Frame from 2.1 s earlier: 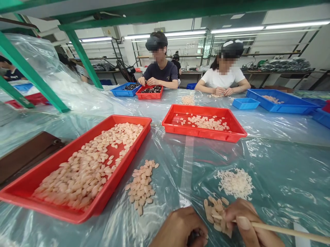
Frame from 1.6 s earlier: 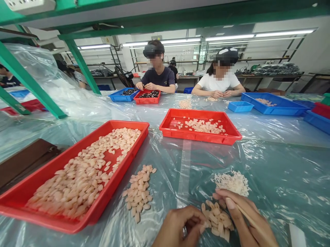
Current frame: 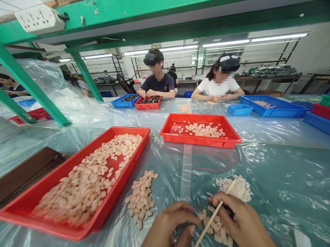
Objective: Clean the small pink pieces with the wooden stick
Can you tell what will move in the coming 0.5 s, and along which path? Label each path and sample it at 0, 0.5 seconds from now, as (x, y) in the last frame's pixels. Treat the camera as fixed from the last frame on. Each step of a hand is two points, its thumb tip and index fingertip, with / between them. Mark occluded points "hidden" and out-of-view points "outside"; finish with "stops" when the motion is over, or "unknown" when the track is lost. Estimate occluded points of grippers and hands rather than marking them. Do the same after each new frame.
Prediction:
left hand: (189, 224)/(203, 223) (153, 175)/(157, 179)

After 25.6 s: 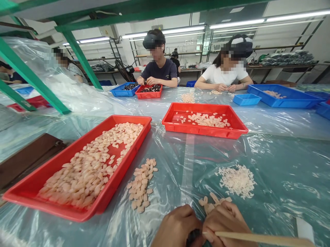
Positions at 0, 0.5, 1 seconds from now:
left hand: (200, 235)/(204, 239) (203, 235)/(207, 234) (222, 210)/(214, 211)

